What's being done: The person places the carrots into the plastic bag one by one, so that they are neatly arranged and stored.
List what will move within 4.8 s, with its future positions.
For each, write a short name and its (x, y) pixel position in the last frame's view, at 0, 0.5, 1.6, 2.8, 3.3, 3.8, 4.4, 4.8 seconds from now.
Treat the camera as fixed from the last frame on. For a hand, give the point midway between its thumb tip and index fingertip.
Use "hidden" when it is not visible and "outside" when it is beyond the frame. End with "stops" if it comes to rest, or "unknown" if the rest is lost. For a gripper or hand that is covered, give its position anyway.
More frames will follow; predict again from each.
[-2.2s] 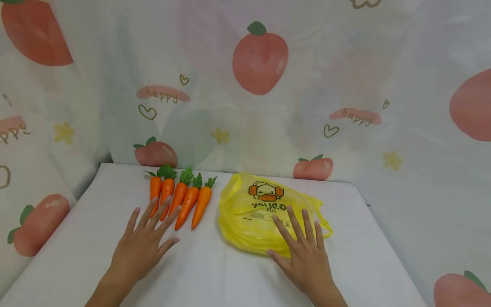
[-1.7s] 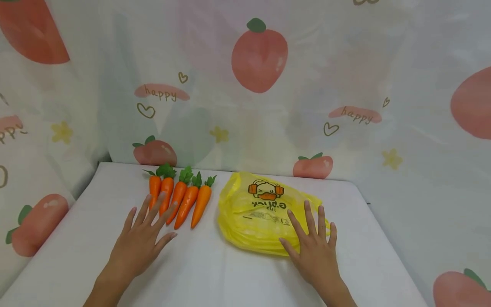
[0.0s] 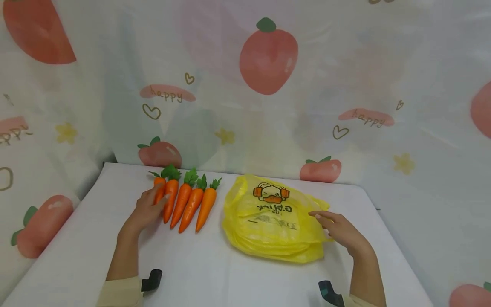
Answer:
orange toy carrot: (160, 190) (160, 190) (153, 197) (200, 174) (232, 189) (257, 191) (285, 203) (284, 210)
left hand: (175, 190) (175, 193) (166, 200) (209, 183) (239, 192) (264, 194) (291, 205) (293, 212)

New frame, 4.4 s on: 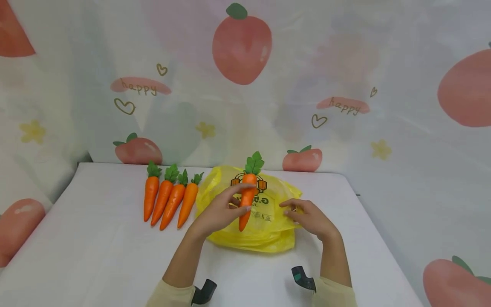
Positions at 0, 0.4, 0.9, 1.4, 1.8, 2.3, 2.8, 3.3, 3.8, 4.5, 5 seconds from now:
orange toy carrot: (248, 195) (251, 202) (260, 206) (263, 206) stops
left hand: (262, 197) (267, 204) (274, 207) (276, 206) (275, 203) (276, 202) (276, 207) (276, 206) (277, 210) (273, 208) (269, 205)

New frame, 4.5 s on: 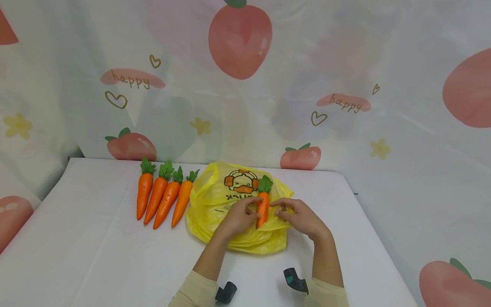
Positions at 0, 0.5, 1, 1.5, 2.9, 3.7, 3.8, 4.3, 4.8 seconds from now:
left hand: (270, 207) (266, 204) (255, 196) (239, 189) (171, 179) (154, 185) (153, 185) (151, 189) (157, 193)

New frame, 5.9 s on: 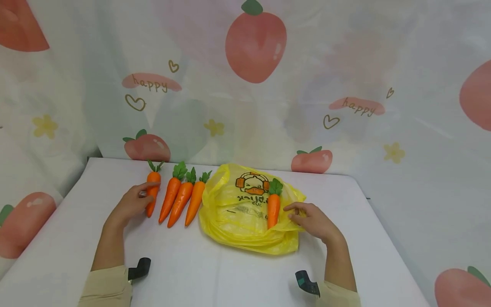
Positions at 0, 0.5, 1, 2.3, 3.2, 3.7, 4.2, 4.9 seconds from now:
orange toy carrot: (153, 190) (152, 188) (159, 179) (200, 175) (241, 189) (249, 197) (253, 202) (257, 205)
left hand: (165, 190) (168, 188) (174, 181) (217, 183) (254, 197) (263, 202) (268, 206) (271, 207)

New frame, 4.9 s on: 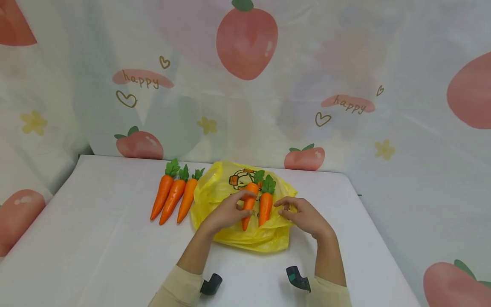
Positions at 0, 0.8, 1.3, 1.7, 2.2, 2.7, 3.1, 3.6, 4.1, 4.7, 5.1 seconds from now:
left hand: (263, 204) (267, 202) (267, 208) (267, 210) (267, 210) (267, 209) (260, 201) (253, 198) (245, 195) (220, 192) (206, 190)

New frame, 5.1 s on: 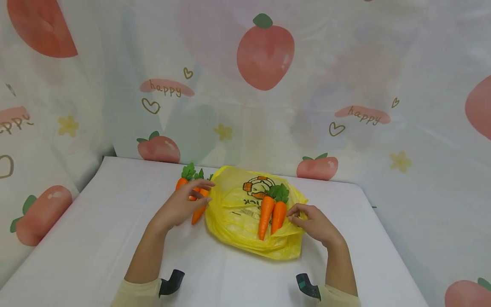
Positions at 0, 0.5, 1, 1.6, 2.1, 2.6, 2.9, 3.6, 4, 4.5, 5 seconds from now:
orange toy carrot: (182, 185) (182, 185) (182, 185) (182, 185) (181, 197) (181, 195) (179, 193) (179, 186) (183, 184) (193, 181) (204, 182)
left hand: (222, 193) (211, 191) (203, 190) (192, 183) (194, 186) (194, 190) (193, 190) (192, 183) (198, 182) (205, 182) (216, 183)

